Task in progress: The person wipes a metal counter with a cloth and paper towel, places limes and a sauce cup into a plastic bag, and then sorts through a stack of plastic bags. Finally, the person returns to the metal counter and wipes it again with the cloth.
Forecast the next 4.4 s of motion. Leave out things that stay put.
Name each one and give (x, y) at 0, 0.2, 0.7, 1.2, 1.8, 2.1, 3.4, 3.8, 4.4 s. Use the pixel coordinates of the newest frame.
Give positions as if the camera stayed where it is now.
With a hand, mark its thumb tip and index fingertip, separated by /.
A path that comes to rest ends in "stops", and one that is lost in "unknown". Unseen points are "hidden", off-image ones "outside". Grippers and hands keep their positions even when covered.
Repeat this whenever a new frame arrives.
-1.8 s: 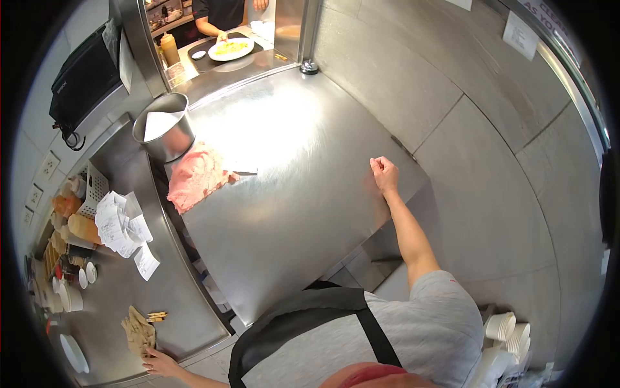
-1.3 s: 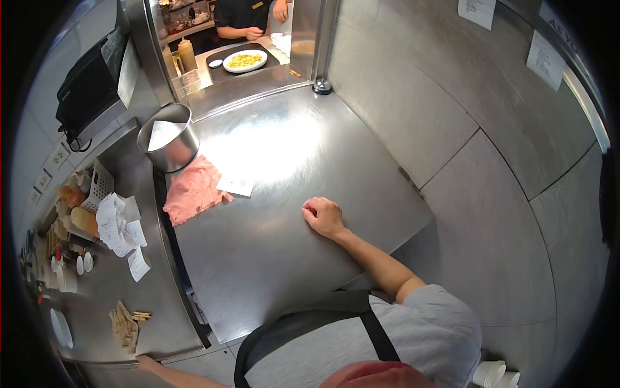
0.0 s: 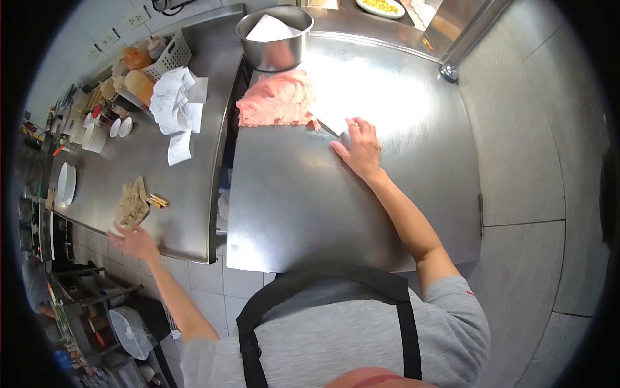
white paper order ticket: (330, 119) (325, 111) (201, 92) (169, 86) (185, 81) (182, 82) (174, 89) stops
left hand: (133, 223)/(117, 222) (228, 184)/(226, 170) (206, 108)/(202, 91) (168, 93)/(169, 86) (177, 98)/(172, 81) (173, 88)/(168, 83) (165, 95)/(154, 97) stops
right hand: (341, 138)/(348, 130) (337, 128)/(338, 126) (336, 223)/(339, 214) (339, 243)/(347, 235) (341, 246)/(351, 239) (356, 252)/(366, 244) (397, 248)/(406, 237) stops

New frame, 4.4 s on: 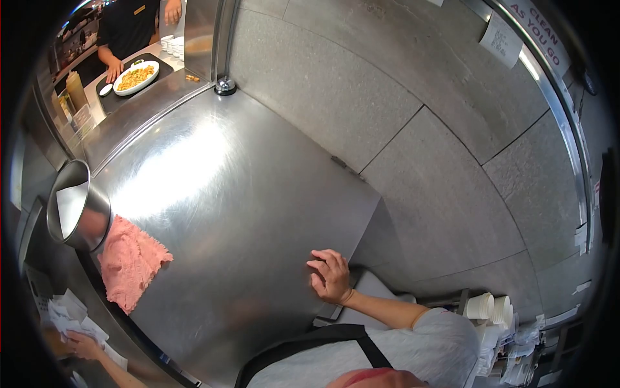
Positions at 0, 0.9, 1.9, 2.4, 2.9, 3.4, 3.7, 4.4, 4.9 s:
left hand: (67, 331)/(65, 338) (68, 324)/(64, 336) (66, 334)/(64, 335) (66, 334)/(66, 337) (65, 332)/(67, 337) (64, 329)/(67, 335) (65, 327)/(67, 336) (252, 360)/(235, 338) (299, 349)/(278, 327)
right hand: (316, 274)/(312, 263) (316, 276)/(313, 264) (318, 276)/(315, 265) (319, 275)/(315, 265) (320, 278)/(317, 268) (321, 277)/(318, 270) (327, 273)/(328, 263) outside outside

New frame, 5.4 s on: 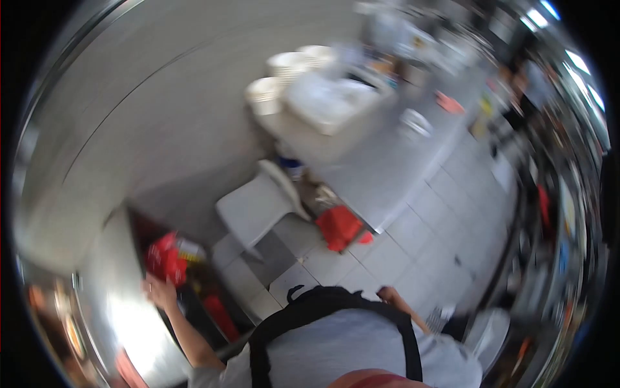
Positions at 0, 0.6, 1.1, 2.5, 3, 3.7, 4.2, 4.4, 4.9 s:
small clear plastic bag with sauce cup: (416, 124) (416, 124) (416, 124) (416, 124) (416, 124) (416, 124) (416, 124) (416, 124) (430, 96)
handful of small green limes: hidden hidden hidden hidden hidden hidden (406, 75) (408, 64) (421, 79)
left hand: (168, 279)/(146, 273) (376, 205)/(371, 179) (407, 159)/(396, 144) (405, 116)/(398, 113) (407, 112)/(400, 109) (407, 114)/(400, 111) (409, 115)/(401, 111) (409, 113)/(402, 110) (430, 100)/(423, 97)
right hand: (374, 295)/(379, 297) (404, 279)/(405, 278) (460, 276)/(459, 278) (433, 60)/(432, 59) (412, 71)/(411, 72) (412, 69)/(410, 71) (408, 66)/(405, 68) (413, 55)/(411, 58) (429, 69)/(427, 73)

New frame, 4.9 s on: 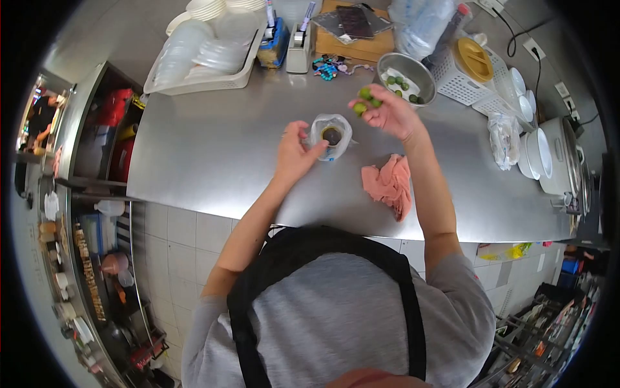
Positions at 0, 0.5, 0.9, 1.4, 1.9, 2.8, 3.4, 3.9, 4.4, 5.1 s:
small clear plastic bag with sauce cup: (330, 137) (319, 138) (308, 136) (305, 135) (309, 136) (308, 139) (306, 138) (308, 137) (309, 135) (299, 136)
handful of small green limes: (366, 101) (321, 135) (307, 130) (304, 136) (315, 126) (321, 130) (300, 129) stops
few small green limes: hidden hidden hidden hidden hidden hidden hidden hidden (399, 82) (288, 142)
left hand: (316, 142)/(306, 127) (302, 137)/(301, 137) (293, 135)/(293, 135) (292, 138)/(293, 137) (292, 137)/(293, 136) (292, 140)/(293, 140) (291, 143)/(292, 143) (288, 141)/(288, 140) (287, 140)/(287, 139) (277, 138)/(277, 138)
right hand: (373, 90)/(360, 93) (316, 126)/(316, 127) (318, 135)/(313, 122) (308, 137)/(304, 134) (320, 114)/(320, 117) (321, 114)/(321, 115) (406, 84)/(402, 81) (399, 85)/(397, 81) (396, 77)/(400, 74) (326, 107)/(327, 107)

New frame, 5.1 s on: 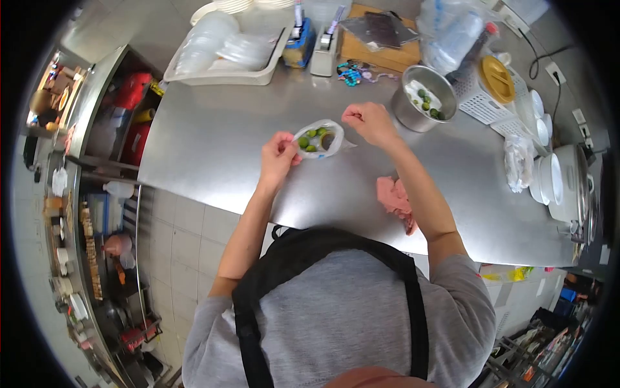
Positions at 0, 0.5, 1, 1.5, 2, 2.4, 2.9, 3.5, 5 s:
few small green limes: hidden hidden (427, 80) (311, 140) stops
left hand: (296, 140)/(297, 140) (284, 140)/(288, 140) (283, 145)/(284, 137) (289, 144)/(297, 124) (271, 149)/(255, 132) (273, 159)/(262, 145) stops
right hand: (349, 115)/(349, 115) (423, 92)/(421, 90) (420, 89)/(418, 81) (340, 141)/(327, 130) (508, 146)/(507, 143) (522, 100)/(519, 97) (476, 51)/(474, 57) (476, 57)/(474, 62) (520, 102)/(514, 98)

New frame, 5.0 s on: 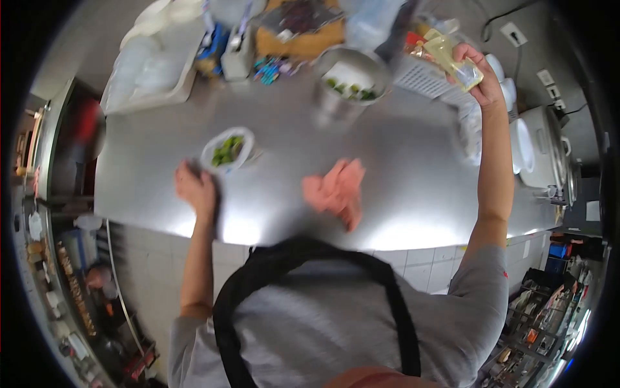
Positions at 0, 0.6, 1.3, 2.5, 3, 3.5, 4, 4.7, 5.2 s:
small clear plastic bag with sauce cup: (229, 151) (231, 151) (232, 153) (220, 157) (209, 154) (194, 137) (196, 132) (238, 159) (247, 154)
red condiment sachets: (416, 44) (271, 147) (278, 144) (263, 155) (205, 159) (175, 143) (200, 154) (230, 167) (239, 166)
pale yellow sachet: (453, 61) (287, 126) (469, 22) hidden hidden hidden hidden hidden hidden
left hand: (201, 175)/(186, 162) (214, 163)/(217, 149) (204, 159)/(212, 151) (197, 167)/(205, 144) (190, 167)/(202, 139) (171, 150)/(179, 123) (214, 139)/(176, 111) (229, 163)/(231, 153) (242, 150)/(238, 143)
right hand: (461, 62)/(453, 60) (297, 145)/(290, 125) (470, 26)/(474, 26) (270, 155)/(281, 144) (221, 154)/(216, 148) (203, 147)/(194, 134) (197, 138)/(190, 133) (254, 151)/(255, 148) (250, 151)/(254, 150)

